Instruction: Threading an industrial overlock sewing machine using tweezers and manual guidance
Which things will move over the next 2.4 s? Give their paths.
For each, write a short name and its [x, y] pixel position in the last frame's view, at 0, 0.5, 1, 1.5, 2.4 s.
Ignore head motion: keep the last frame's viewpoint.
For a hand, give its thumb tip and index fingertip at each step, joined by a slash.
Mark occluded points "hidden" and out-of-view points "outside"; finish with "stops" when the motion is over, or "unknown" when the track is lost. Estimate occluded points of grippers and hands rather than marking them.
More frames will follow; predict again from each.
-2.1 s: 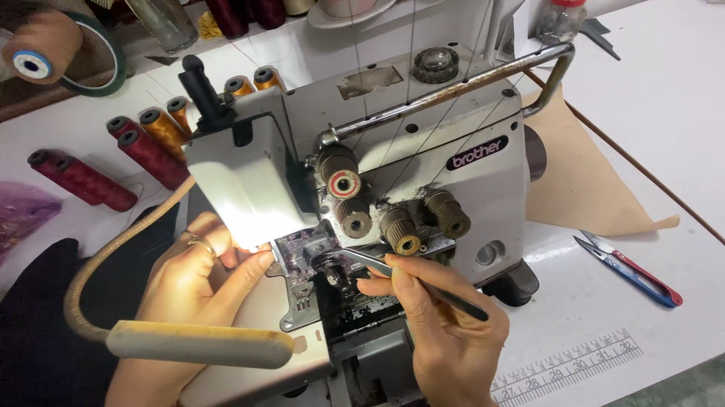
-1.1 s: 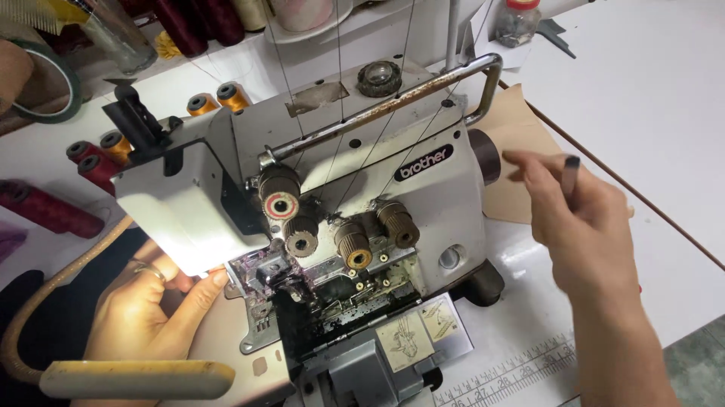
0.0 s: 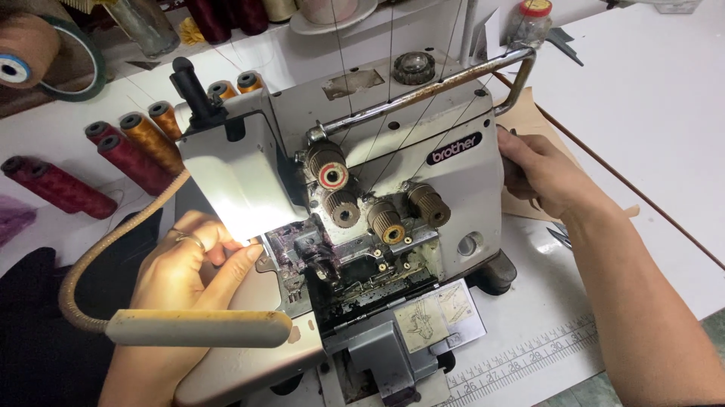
left hand: [254, 249]/[231, 268] [252, 248]/[238, 261] [244, 247]/[232, 258] [241, 245]/[226, 266] [230, 256]/[203, 269]
right hand: [496, 128]/[518, 166] [503, 153]/[494, 154] [506, 149]/[483, 132] [505, 120]/[498, 166] [500, 136]/[502, 160]

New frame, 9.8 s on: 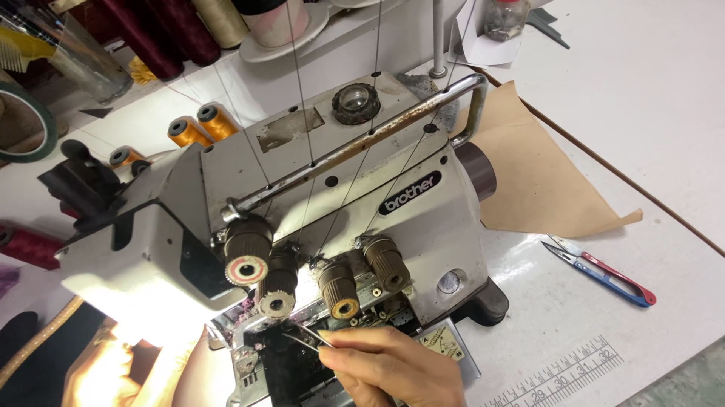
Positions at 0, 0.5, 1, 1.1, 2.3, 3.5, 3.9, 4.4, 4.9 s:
metal tweezers: [328, 346] [306, 362] [300, 371] [301, 375] [352, 370] [340, 369] [346, 370] [346, 367] [377, 354]
thin black thread: hidden hidden hidden hidden hidden hidden [212, 322] [211, 323] [192, 339]
right hand: [341, 360]/[317, 350] [314, 379]/[303, 373] [313, 390]/[296, 386] [319, 397]/[292, 393] [358, 375]/[342, 352] [333, 372]/[322, 344] [337, 371]/[327, 348] [340, 367]/[327, 345] [376, 352]/[359, 338]

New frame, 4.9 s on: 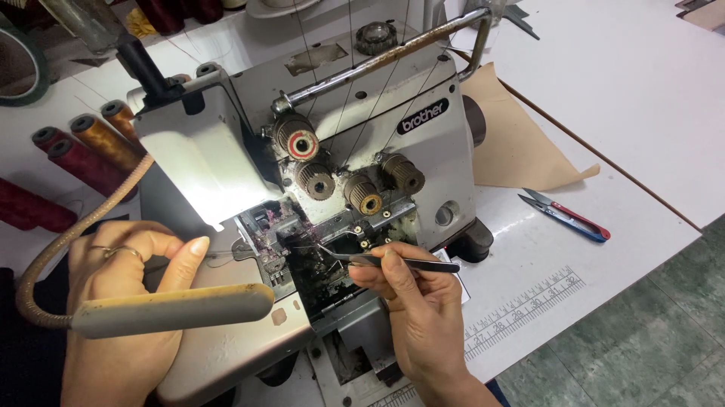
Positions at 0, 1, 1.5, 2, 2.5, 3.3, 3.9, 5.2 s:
metal tweezers: [389, 261] [393, 252] [441, 275] [352, 266] [367, 269] [350, 249] [417, 234] [463, 244]
thin black thread: [215, 253] [196, 260] [196, 260] [196, 260] [216, 257] [230, 254] [346, 269] [387, 278]
left hand: [196, 249]/[182, 261] [355, 284]/[305, 252] [343, 297]/[310, 253] [313, 309]/[305, 277] [238, 260]/[231, 262] [215, 255]/[204, 265] [142, 297]/[145, 280] [367, 285]/[362, 290]
right hand: [389, 257]/[372, 251] [395, 246]/[381, 242] [410, 268]/[382, 270] [318, 259]/[306, 253] [319, 275]/[323, 288] [314, 252]/[364, 280] [369, 246]/[403, 283] [414, 265]/[377, 227]

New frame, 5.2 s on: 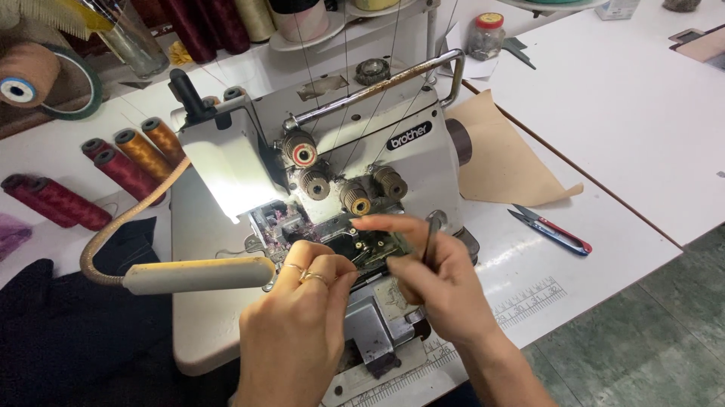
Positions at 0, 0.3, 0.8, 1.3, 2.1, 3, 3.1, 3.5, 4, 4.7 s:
metal tweezers: [431, 242] [364, 272] [379, 275] [386, 286] [382, 292] [371, 267] [370, 268] [373, 268] [480, 34] [476, 255]
thin black thread: [365, 267] [341, 278] [328, 282] [314, 273] [321, 294] [315, 279] [315, 278] [312, 272] [343, 281] [351, 302]
left hand: [350, 274]/[346, 279] [336, 285]/[335, 277] [320, 284]/[320, 284] [305, 277]/[308, 290] [309, 299]/[313, 303] [306, 281]/[307, 281] [306, 278]/[305, 281] [309, 270]/[293, 288] [329, 294]/[334, 304] [339, 309]/[342, 337]
right hand: [389, 259]/[360, 225] [328, 283]/[309, 255] [331, 288]/[318, 249] [344, 292]/[325, 240] [325, 292]/[326, 297] [322, 279]/[319, 293] [321, 282]/[319, 292] [323, 272]/[317, 276] [432, 30]/outside [415, 230]/[374, 225]

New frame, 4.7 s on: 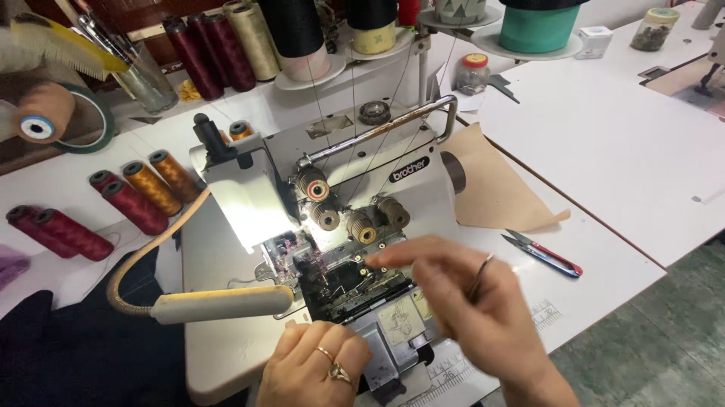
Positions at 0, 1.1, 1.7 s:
metal tweezers: [477, 282] [404, 384] hidden
left hand: [349, 335]/[352, 363] [294, 390]/outside [350, 386]/[370, 399]
right hand: [421, 260]/[383, 256] [362, 380]/[333, 351] [367, 392]/[348, 372]

